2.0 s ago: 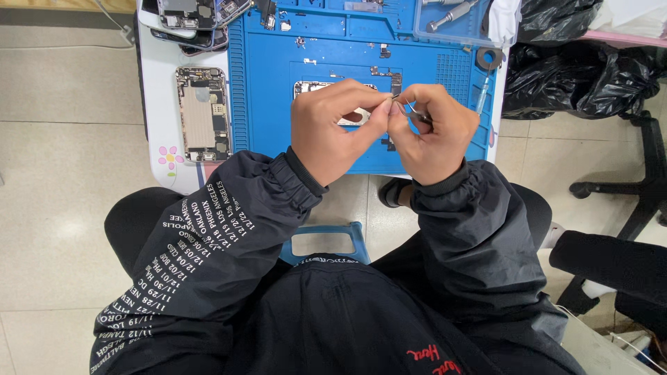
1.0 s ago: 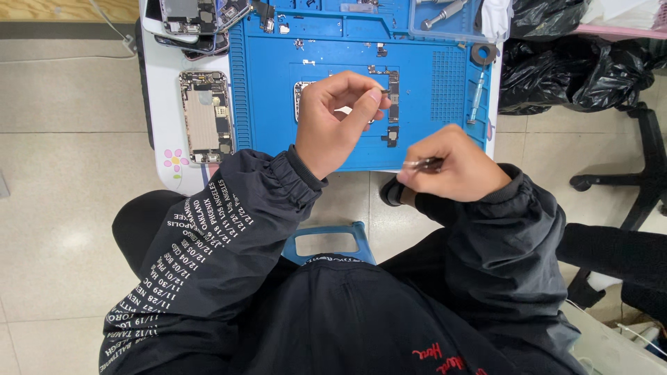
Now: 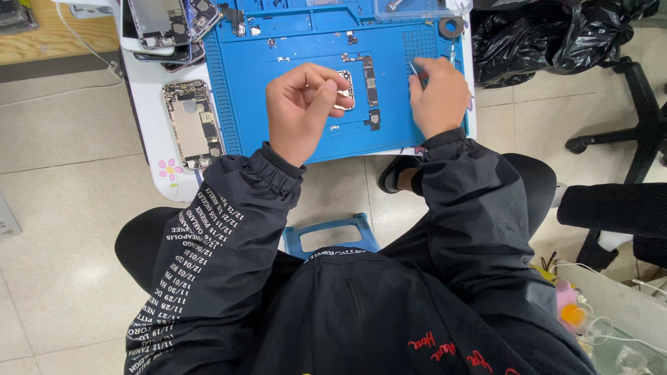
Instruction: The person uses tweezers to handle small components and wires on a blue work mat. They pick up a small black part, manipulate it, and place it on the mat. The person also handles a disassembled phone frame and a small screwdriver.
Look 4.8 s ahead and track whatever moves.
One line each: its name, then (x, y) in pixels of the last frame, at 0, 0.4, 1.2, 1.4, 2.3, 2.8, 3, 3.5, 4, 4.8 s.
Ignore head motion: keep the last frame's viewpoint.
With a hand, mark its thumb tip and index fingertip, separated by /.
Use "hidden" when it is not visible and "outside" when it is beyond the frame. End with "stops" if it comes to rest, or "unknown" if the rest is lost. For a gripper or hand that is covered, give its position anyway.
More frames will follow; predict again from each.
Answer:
small black flex cable part: (344, 89) (334, 77) (332, 50) (346, 67) (353, 71) (353, 71) (353, 73) (351, 75) stops
small piece of black tape: hidden hidden (471, 27) (401, 42) (357, 70) hidden hidden hidden hidden hidden
left hand: (333, 81)/(332, 102) (334, 80)/(328, 103) (333, 63)/(334, 56) (347, 77)/(345, 69) (354, 81)/(345, 55) (352, 79)/(344, 47) (352, 80)/(343, 47) (352, 82)/(340, 52) (350, 81)/(341, 57) (345, 84)/(338, 68)
right hand: (414, 76)/(416, 61) (470, 20)/(473, 16) (483, 31)/(474, 29) (418, 45)/(408, 44) (359, 69)/(356, 69) (363, 72)/(356, 75) (364, 72)/(358, 79) (362, 75)/(355, 77) stops

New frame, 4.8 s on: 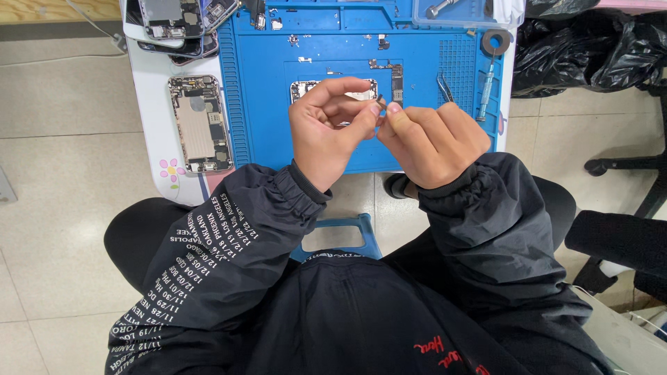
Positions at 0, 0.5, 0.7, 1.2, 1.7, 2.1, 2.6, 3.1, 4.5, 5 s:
left hand: (376, 108)/(370, 89) (379, 108)/(372, 89) (379, 109)/(370, 95) (377, 109)/(364, 97) (378, 109)/(358, 109) (378, 110)/(355, 115) (379, 109)/(354, 110) (378, 110)/(352, 115) (376, 110)/(348, 118) (377, 106)/(349, 113)

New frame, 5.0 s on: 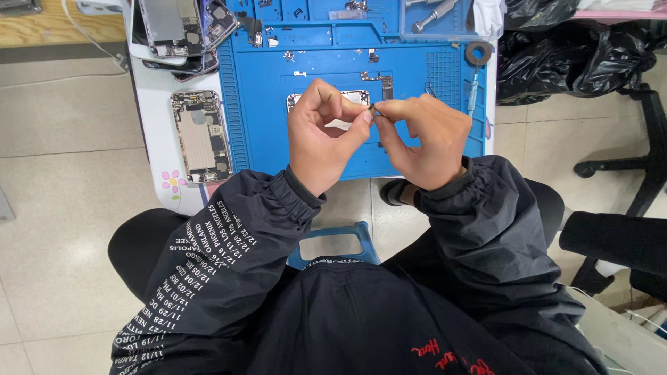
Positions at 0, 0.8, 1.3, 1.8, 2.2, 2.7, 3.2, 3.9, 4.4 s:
small black flex cable part: (372, 109) (386, 124) (383, 121) (382, 119) (380, 118) (380, 119) (382, 120) (383, 118) (400, 162)
small piece of black tape: (376, 111) (383, 116) (387, 119) (390, 112) (386, 120) hidden hidden hidden hidden
left hand: (368, 112)/(341, 119) (383, 130)/(357, 141) (378, 126)/(354, 134) (381, 126)/(358, 129) (376, 122)/(356, 121) (377, 125)/(360, 125) (379, 124)/(360, 128) (381, 125)/(362, 129) (396, 168)/(386, 164)
right hand: (382, 110)/(373, 107) (398, 124)/(386, 122) (391, 118)/(384, 116) (390, 118)/(386, 111) (392, 119)/(386, 115) (390, 117)/(392, 133) (393, 118)/(388, 118) (392, 118)/(385, 115) (408, 166)/(406, 157)

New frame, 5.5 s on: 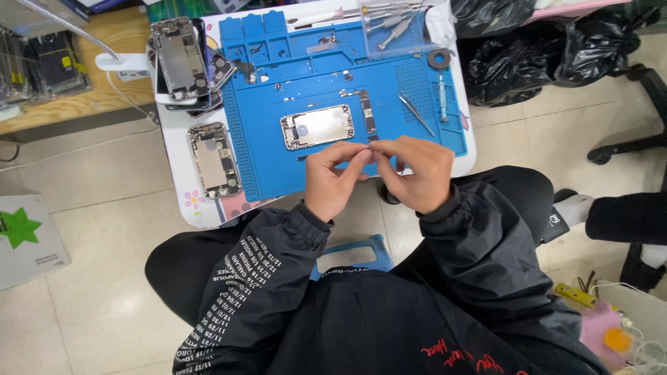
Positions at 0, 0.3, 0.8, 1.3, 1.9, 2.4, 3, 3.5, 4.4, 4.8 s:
right hand: (378, 149)/(369, 147) (389, 141)/(381, 138) (377, 143)/(373, 143) (380, 141)/(376, 149) (377, 142)/(377, 152) (377, 142)/(373, 152) (378, 149)/(380, 132) (377, 152)/(373, 152) (377, 160)/(377, 151) (378, 158)/(377, 150)

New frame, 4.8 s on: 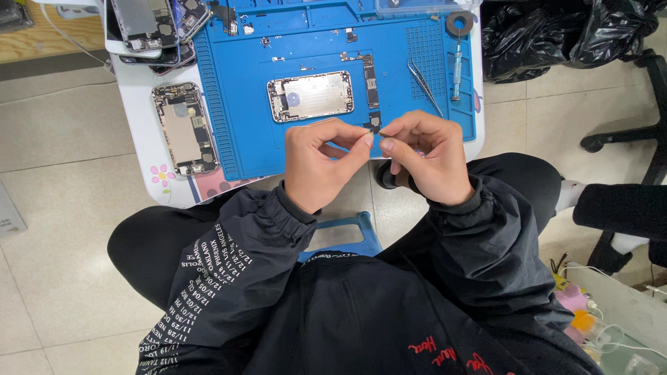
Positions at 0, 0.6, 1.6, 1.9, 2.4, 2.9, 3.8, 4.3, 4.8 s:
small black flex cable part: (373, 130) (372, 124) (374, 123) (377, 127) (382, 131) (380, 128) (377, 135) (375, 138) (375, 146)
small piece of black tape: (382, 134) (389, 133) (397, 121) (392, 131) (390, 135) (388, 133) (379, 132) (378, 135) (378, 144)
left hand: (371, 139)/(372, 134) (375, 131)/(377, 121) (379, 134)/(377, 126) (379, 137)/(380, 129) (381, 140)/(383, 131) (379, 137)/(383, 129) (372, 140)/(378, 132) (374, 143)/(376, 136) (379, 152)/(377, 146)
right hand: (382, 143)/(382, 133) (394, 139)/(389, 131) (400, 125)/(402, 122) (392, 127)/(395, 126) (393, 132)/(391, 133) (390, 130)/(388, 128) (380, 137)/(380, 135) (384, 140)/(381, 141) (383, 146)/(377, 150)

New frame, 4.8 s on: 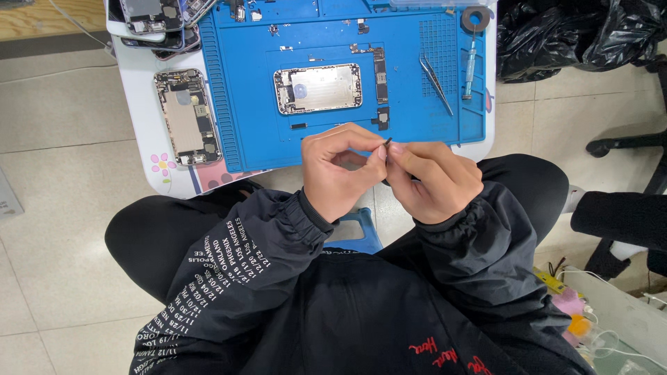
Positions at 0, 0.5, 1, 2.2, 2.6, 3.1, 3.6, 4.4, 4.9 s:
small black flex cable part: (386, 144) (383, 143) (368, 122) (371, 121) (354, 79) (354, 69) (357, 77) (359, 92) (355, 94)
small piece of black tape: (389, 142) (385, 141) (369, 120) (372, 120) (355, 78) (354, 66) (358, 73) (360, 88) (357, 93)
left hand: (389, 150)/(387, 144) (385, 149)/(386, 144) (364, 127)/(367, 125) (369, 126)/(370, 124) (355, 86)/(358, 80) (351, 75)/(356, 80) (355, 85)/(359, 88) (355, 96)/(359, 100) (355, 99)/(355, 97)
right hand: (394, 144)/(388, 149) (389, 145)/(383, 149) (372, 122)/(368, 133) (373, 123)/(370, 129) (358, 83)/(356, 86) (356, 74)/(360, 77) (361, 80)/(365, 84) (365, 94)/(371, 95) (362, 98)/(365, 101)

